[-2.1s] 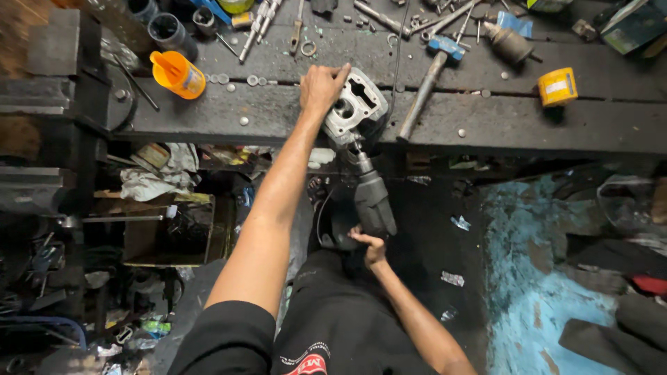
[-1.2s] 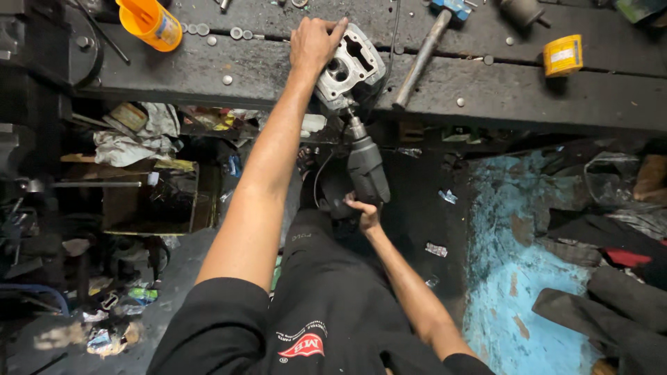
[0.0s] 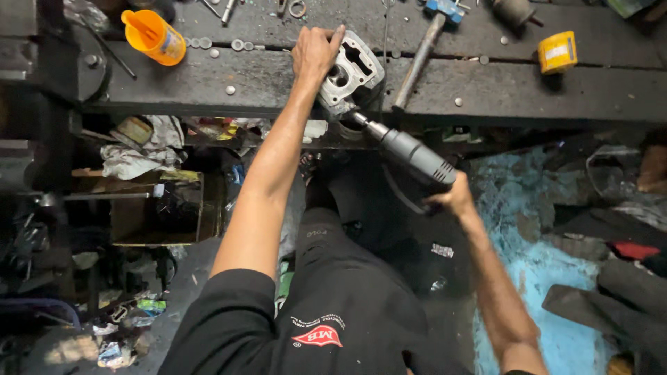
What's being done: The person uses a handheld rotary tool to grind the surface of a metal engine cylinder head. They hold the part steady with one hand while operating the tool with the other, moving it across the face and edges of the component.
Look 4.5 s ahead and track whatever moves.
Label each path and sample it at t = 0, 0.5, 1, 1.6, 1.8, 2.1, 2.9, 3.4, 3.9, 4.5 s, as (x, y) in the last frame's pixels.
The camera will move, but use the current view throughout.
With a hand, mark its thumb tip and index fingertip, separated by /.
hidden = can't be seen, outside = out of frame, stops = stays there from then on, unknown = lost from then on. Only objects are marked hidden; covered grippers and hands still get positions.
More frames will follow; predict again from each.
grey corded electric drill: (417, 157) (427, 140) (390, 174) (379, 182) (388, 175) (438, 140) (373, 171) (366, 177) (372, 168) (385, 172)
right hand: (426, 194)/(428, 170) (448, 179)/(451, 150) (380, 208)/(372, 208) (378, 208)/(397, 181) (401, 216)/(415, 176) (454, 186)/(451, 157) (361, 206)/(359, 204) (351, 205)/(352, 199) (363, 205)/(363, 201) (375, 207)/(376, 196)

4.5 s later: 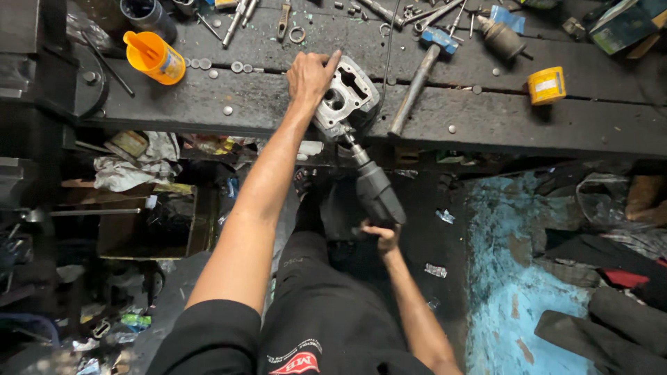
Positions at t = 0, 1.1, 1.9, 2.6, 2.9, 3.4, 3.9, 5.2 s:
silver engine cylinder head: (346, 98) (329, 74) (355, 99) (355, 98) (354, 97) (356, 97) (356, 95) (356, 88)
grey corded electric drill: (378, 194) (461, 222) (414, 219) (380, 201) (379, 201) (381, 202) (394, 196) (399, 188)
left hand: (340, 54)/(330, 58) (325, 89)/(306, 82) (369, 76)/(360, 59) (368, 77)/(350, 62) (366, 75)/(349, 61) (366, 74)/(348, 60) (367, 69)/(348, 59) (365, 66)/(348, 52)
right hand: (368, 229)/(369, 217) (450, 273)/(452, 256) (406, 259)/(406, 246) (375, 226)/(395, 203) (372, 223)/(393, 202) (369, 237)/(374, 228) (385, 239)/(386, 228) (395, 230)/(387, 219)

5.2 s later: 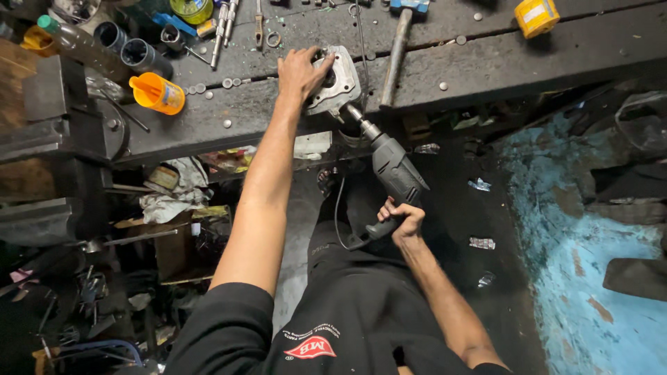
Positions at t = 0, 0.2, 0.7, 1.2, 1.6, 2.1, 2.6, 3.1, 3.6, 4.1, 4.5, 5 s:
silver engine cylinder head: (331, 81) (333, 82) (332, 77) (333, 93) (318, 119) (330, 112) (335, 95) (332, 92) (335, 91) (338, 89) (340, 88) (342, 101)
grey corded electric drill: (395, 168) (394, 170) (387, 171) (382, 177) (374, 186) (362, 198) (363, 172) (400, 186) (387, 161) (399, 147) (403, 179) (377, 178)
left hand: (333, 58)/(317, 50) (333, 60)/(317, 50) (331, 57)/(314, 46) (332, 74)/(319, 59) (327, 97)/(313, 81) (333, 91)/(317, 74) (338, 73)/(321, 63) (337, 63)/(323, 58) (337, 63)/(322, 67) (340, 61)/(326, 68) (326, 53)/(318, 58) (336, 75)/(321, 82)
right hand: (399, 209)/(390, 201) (393, 209)/(388, 203) (381, 212)/(378, 205) (393, 227)/(367, 218) (382, 230)/(390, 194) (377, 239)/(381, 184) (393, 211)/(391, 160) (403, 228)/(413, 195) (398, 201)/(403, 162) (423, 183)/(417, 143) (407, 219)/(413, 188) (397, 220)/(400, 168)

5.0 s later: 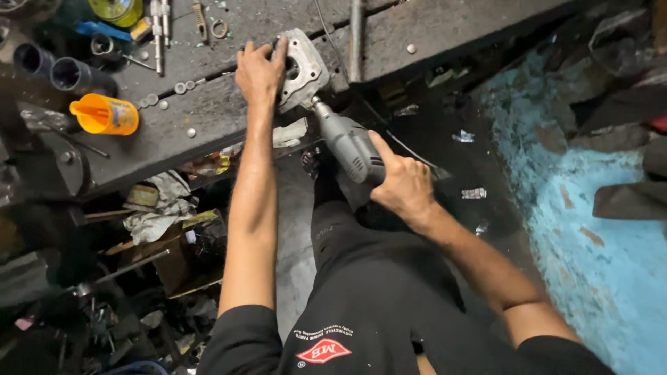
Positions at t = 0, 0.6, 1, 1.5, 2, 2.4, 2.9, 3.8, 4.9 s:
grey corded electric drill: (351, 147) (372, 132) (367, 153) (344, 143) (379, 137) (359, 142) (383, 120) (367, 138) (384, 145)
right hand: (381, 186)/(373, 130) (401, 171)/(398, 121) (380, 194)/(386, 152) (383, 176)/(361, 120) (401, 176)/(397, 130) (372, 185)/(370, 164) (407, 160)/(398, 134) (381, 178)/(385, 138) (398, 185)/(403, 141)

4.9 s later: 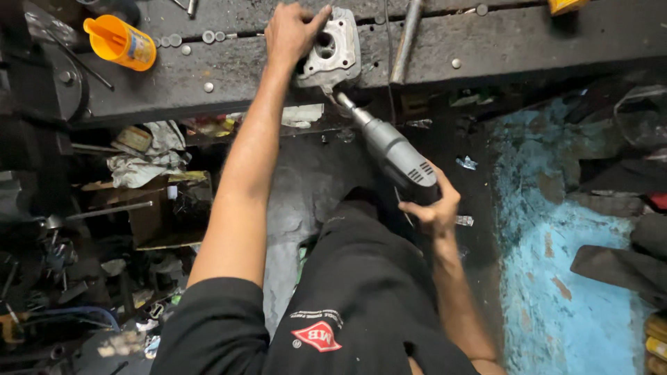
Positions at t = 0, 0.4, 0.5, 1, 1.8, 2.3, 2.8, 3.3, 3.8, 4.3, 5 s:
grey corded electric drill: (399, 159) (382, 144) (375, 145) (357, 143) (356, 155) (328, 154) (398, 178) (383, 146) (411, 129) (396, 154) (364, 142)
left hand: (329, 12)/(311, 22) (328, 17)/(312, 28) (328, 17)/(314, 28) (330, 8)/(318, 18) (334, 19)/(317, 21) (339, 19)/(320, 21) (336, 20)/(318, 23) (333, 21)/(316, 24) (342, 21)/(318, 28) (331, 12)/(313, 20) (332, 12)/(318, 20)
right hand: (403, 203)/(420, 161) (397, 187)/(405, 135) (397, 191)/(402, 133) (386, 186)/(385, 125) (373, 197)/(379, 139) (350, 196)/(344, 132) (403, 219)/(418, 178) (385, 189)/(382, 182) (427, 177)/(420, 145) (395, 198)/(409, 162) (387, 190)/(389, 123)

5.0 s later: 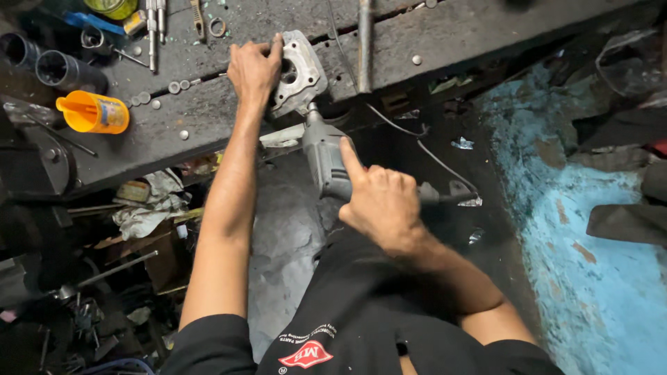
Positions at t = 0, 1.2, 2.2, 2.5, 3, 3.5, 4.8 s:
silver engine cylinder head: (294, 74) (291, 78) (291, 66) (296, 63) (296, 60) (272, 68) (247, 73)
grey corded electric drill: (330, 159) (388, 136) (360, 150) (343, 154) (386, 128) (440, 177) (346, 162)
left hand: (280, 38)/(270, 48) (291, 43)/(278, 51) (285, 29)/(272, 42) (286, 28)/(275, 40) (286, 22)/(273, 34) (310, 51)/(303, 36) (221, 16)/(206, 14)
right hand: (364, 200)/(351, 136) (407, 170)/(401, 168) (370, 192)/(378, 149) (382, 194)/(363, 130) (410, 174)/(406, 121) (439, 228)/(447, 201) (370, 203)/(371, 150)

